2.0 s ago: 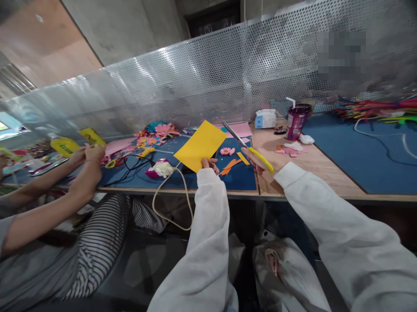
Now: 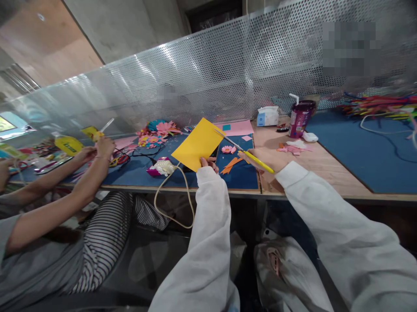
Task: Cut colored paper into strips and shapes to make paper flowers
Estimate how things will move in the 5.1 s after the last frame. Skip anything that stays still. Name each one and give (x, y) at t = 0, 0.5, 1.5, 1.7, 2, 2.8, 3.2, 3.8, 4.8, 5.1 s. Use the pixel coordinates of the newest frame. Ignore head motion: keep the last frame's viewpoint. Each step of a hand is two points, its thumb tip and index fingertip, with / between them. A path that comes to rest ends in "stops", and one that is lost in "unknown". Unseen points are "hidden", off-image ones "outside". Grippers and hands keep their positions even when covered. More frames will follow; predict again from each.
yellow paper sheet: (198, 144) (198, 144) (199, 144) (200, 143) (200, 144) (202, 142) (204, 143) stops

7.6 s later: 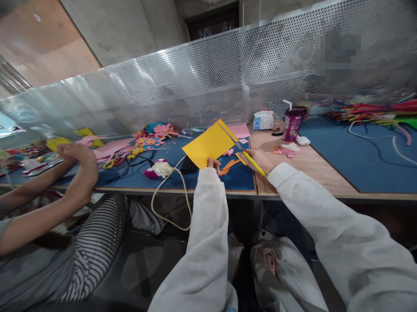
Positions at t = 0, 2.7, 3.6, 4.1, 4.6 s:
yellow paper sheet: (210, 145) (200, 149) stops

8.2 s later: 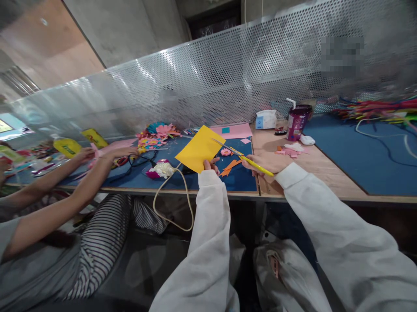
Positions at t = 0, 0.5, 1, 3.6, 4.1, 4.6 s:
yellow paper sheet: hidden (197, 152) hidden (206, 146) stops
right hand: (240, 167)/(248, 168) (243, 155)/(245, 161) (243, 156)/(245, 160) (246, 167)/(252, 164) unknown

